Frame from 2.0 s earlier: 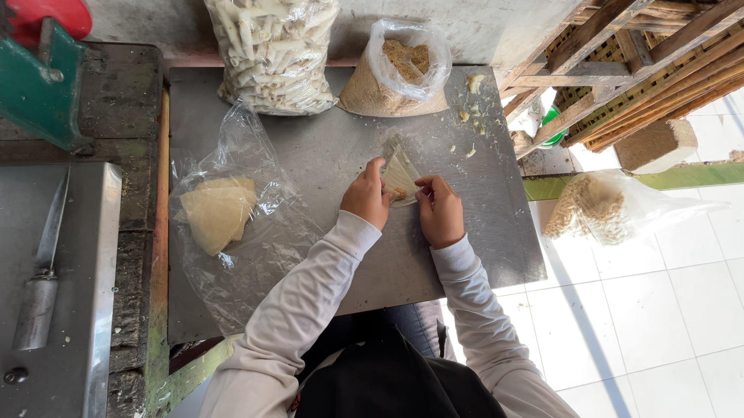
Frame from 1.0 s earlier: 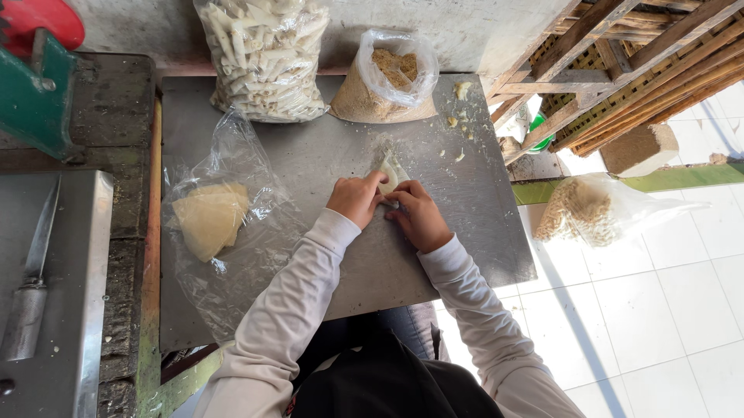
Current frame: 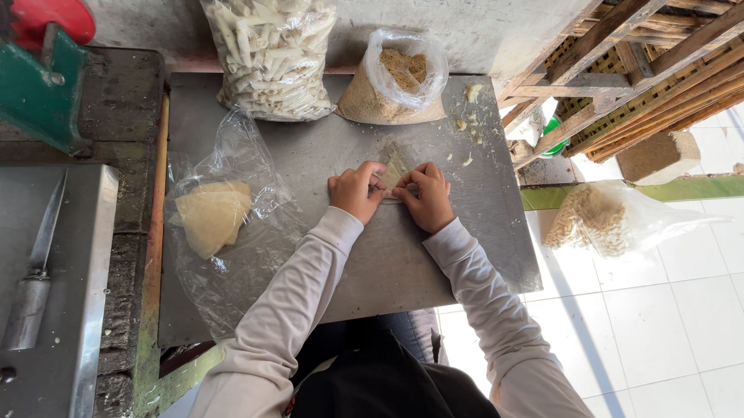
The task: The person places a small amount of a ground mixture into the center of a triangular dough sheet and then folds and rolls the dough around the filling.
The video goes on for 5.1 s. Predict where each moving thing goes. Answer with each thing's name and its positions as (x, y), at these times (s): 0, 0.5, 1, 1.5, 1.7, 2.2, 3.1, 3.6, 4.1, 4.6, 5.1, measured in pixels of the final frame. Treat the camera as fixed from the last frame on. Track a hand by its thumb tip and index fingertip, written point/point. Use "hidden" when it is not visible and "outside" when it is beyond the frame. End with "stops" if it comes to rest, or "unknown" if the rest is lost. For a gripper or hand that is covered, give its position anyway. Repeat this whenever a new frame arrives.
triangular dough sheet: (389, 186) (389, 178) (391, 175) (389, 174) (389, 168) (385, 162) hidden hidden hidden hidden hidden
small spoon: hidden hidden hidden hidden hidden hidden hidden (407, 57) (397, 44) (414, 50) (418, 151)
left hand: (385, 191)/(383, 174) (385, 186)/(382, 171) (387, 183)/(383, 171) (384, 189)/(381, 170) (385, 186)/(377, 162) (383, 193)/(368, 171) (376, 191)/(371, 170) (378, 190)/(371, 161) stops
right hand: (394, 192)/(400, 188) (393, 187)/(399, 182) (395, 184)/(400, 180) (395, 188)/(398, 183) (393, 170)/(398, 160) (388, 167)/(390, 158) outside (414, 67)/(419, 62) (408, 30)/(412, 33) (431, 46)/(428, 40) (453, 158)/(447, 152)

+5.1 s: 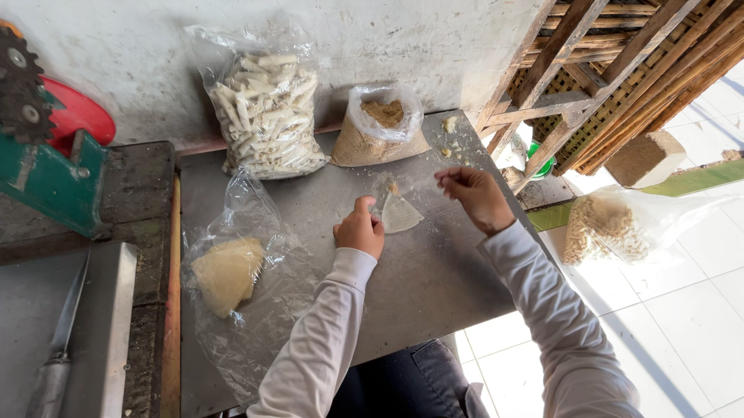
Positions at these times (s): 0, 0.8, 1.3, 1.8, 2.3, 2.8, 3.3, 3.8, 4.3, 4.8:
small spoon: (413, 183) (426, 120) (404, 109) (426, 170) (411, 213) (390, 114) hidden hidden hidden hidden
left hand: (379, 225)/(372, 202) (383, 222)/(376, 199) (384, 223)/(376, 198) (380, 225)/(366, 201) (382, 219)/(368, 197) (388, 220)/(379, 196) (392, 223)/(384, 196) (392, 222)/(387, 197) (389, 227)/(389, 206) (385, 219)/(387, 208)
right hand: (446, 183)/(440, 179) (451, 131)/(443, 126) (421, 107)/(417, 104) (458, 173)/(452, 168) (435, 211)/(428, 207) (400, 125)/(404, 99) (412, 218)/(414, 210) (408, 213)/(410, 204) (399, 233)/(393, 219) (396, 221)/(395, 215)

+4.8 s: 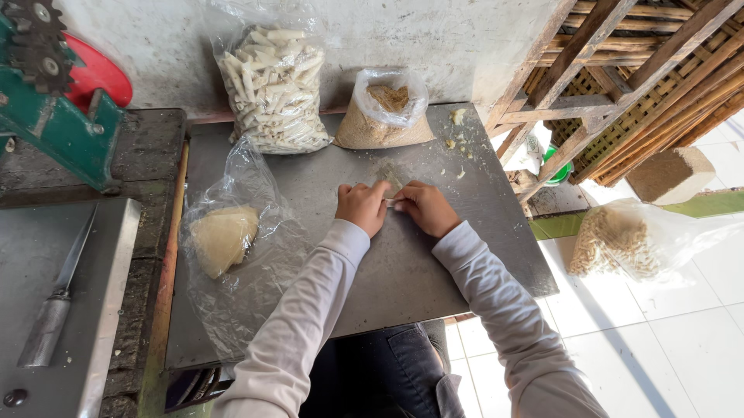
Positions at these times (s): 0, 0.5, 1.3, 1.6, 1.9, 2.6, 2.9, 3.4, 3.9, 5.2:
triangular dough sheet: (391, 195) (392, 189) (389, 186) (393, 184) (394, 181) (389, 175) (384, 166) (377, 114) hidden hidden
clear plastic bag of dough sheets: (242, 246) (242, 246) (242, 246) (242, 246) (242, 246) (242, 246) (242, 246) (242, 246) (242, 246) (209, 239)
left hand: (384, 202)/(387, 190) (382, 205)/(386, 193) (384, 186)/(380, 175) (388, 186)/(386, 179) (390, 184)/(388, 173) (384, 177)/(384, 164) (378, 170)/(382, 158) (362, 121)/(363, 103) (290, 120)/(266, 87) (155, 322)/(142, 306)
right hand: (396, 205)/(395, 198) (395, 203)/(398, 195) (393, 190)/(399, 187) (393, 188)/(397, 181) (396, 185)/(398, 176) (413, 184)/(393, 174) (410, 175)/(387, 155) (431, 165)/(412, 135) (413, 167)/(404, 147) (230, 239)/(222, 209)

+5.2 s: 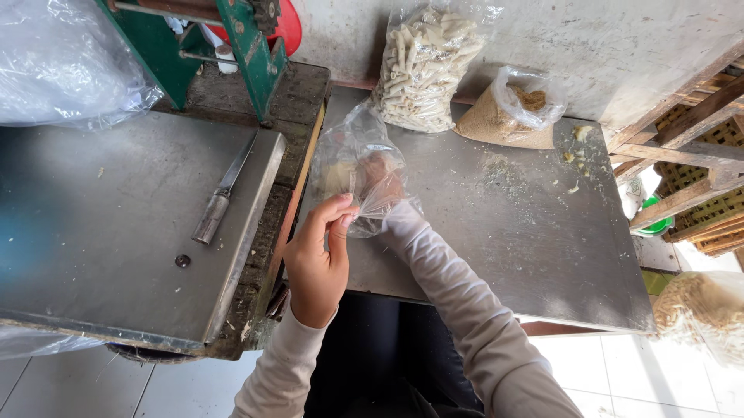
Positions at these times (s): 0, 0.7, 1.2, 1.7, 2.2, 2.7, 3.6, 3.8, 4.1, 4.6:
clear plastic bag of dough sheets: (355, 174) (377, 184) (377, 188) (359, 211) stops
stack of dough sheets: (344, 180) (389, 216) (555, 299) (513, 242) (496, 207) (482, 197) (489, 189) (488, 192) (486, 194) (474, 184)
triangular dough sheet: hidden hidden hidden hidden (498, 210) (515, 179) (521, 174) (521, 174) (521, 174) hidden
triangular dough sheet: hidden hidden hidden hidden hidden hidden hidden (491, 201) (495, 202) (515, 193)
left hand: (345, 213)/(344, 196) (370, 214)/(368, 191) (438, 244)/(433, 204) (495, 222)/(519, 232) (474, 176)/(509, 200) (486, 194)/(488, 191) (479, 169)/(498, 184) (487, 185)/(495, 191) (489, 199)/(493, 193) (471, 181)/(475, 177)
right hand: (349, 185)/(351, 158) (399, 210)/(397, 187) (587, 296)/(573, 275) (528, 236)/(548, 216) (507, 210)/(504, 207) (526, 182)/(519, 176) (496, 195)/(495, 189) (501, 194)/(498, 193) (504, 194)/(506, 191) (522, 209)/(510, 194)

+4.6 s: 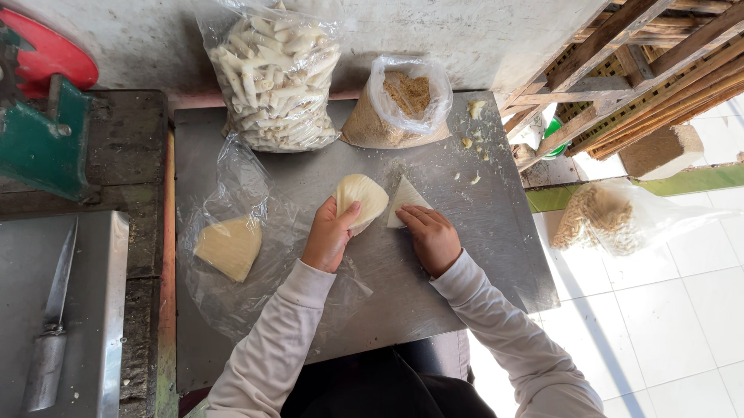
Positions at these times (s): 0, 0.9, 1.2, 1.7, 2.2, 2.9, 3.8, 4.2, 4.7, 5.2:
stack of dough sheets: (360, 201) (375, 212) (376, 211) (376, 213) (360, 199) (378, 211) (375, 211) (365, 203) (389, 217) (389, 213)
triangular dough sheet: hidden (382, 221) (381, 218) (392, 216) (407, 208) (408, 200) hidden hidden hidden hidden
left hand: (356, 203)/(361, 193) (370, 207)/(384, 206) (381, 217)/(388, 212) (378, 212)/(384, 208) (353, 198)/(361, 194) (349, 195)/(381, 201) (374, 211)/(378, 207) (361, 203)/(367, 199) (374, 208)/(396, 211) (388, 238)/(396, 216)
right hand: (416, 223)/(400, 209) (389, 219)/(386, 215) (395, 215)/(388, 216) (395, 214)/(392, 208) (412, 232)/(404, 222) (395, 237)/(404, 210) (432, 193)/(430, 185) (420, 240)/(411, 229) (397, 233)/(397, 223) (402, 230)/(398, 224)

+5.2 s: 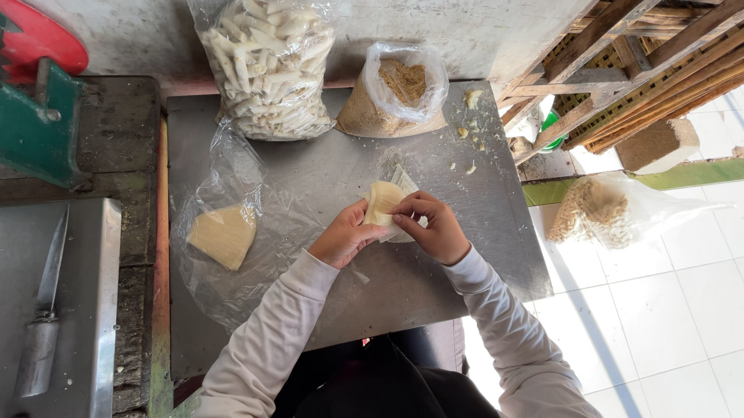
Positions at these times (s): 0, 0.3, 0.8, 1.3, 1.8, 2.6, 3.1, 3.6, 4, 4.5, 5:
stack of dough sheets: (384, 203) (383, 203) (379, 203) (359, 191) (377, 199) (389, 209) (362, 190) (385, 203) (395, 210) stops
triangular dough sheet: (386, 210) (386, 210) (389, 217) (406, 214) (412, 219) hidden hidden hidden hidden hidden hidden
triangular dough sheet: hidden hidden hidden hidden hidden (398, 224) (414, 224) (422, 244) stops
left hand: (382, 228)/(390, 206) (386, 226)/(394, 205) (385, 213)/(390, 204) (356, 195)/(360, 185) (369, 204)/(378, 193) (391, 224)/(398, 214) (357, 195)/(363, 182) (370, 216)/(385, 198) (392, 238)/(403, 215) (381, 214)/(399, 214) (384, 213)/(399, 218)
right hand: (397, 220)/(393, 213) (397, 220)/(395, 216) (387, 234)/(393, 215) (421, 224)/(417, 215) (404, 254)/(410, 229) (405, 225)/(405, 217) (431, 237)/(420, 233) (412, 251)/(417, 227) (400, 232)/(401, 222) (398, 242)/(401, 224) (412, 230)/(409, 222)

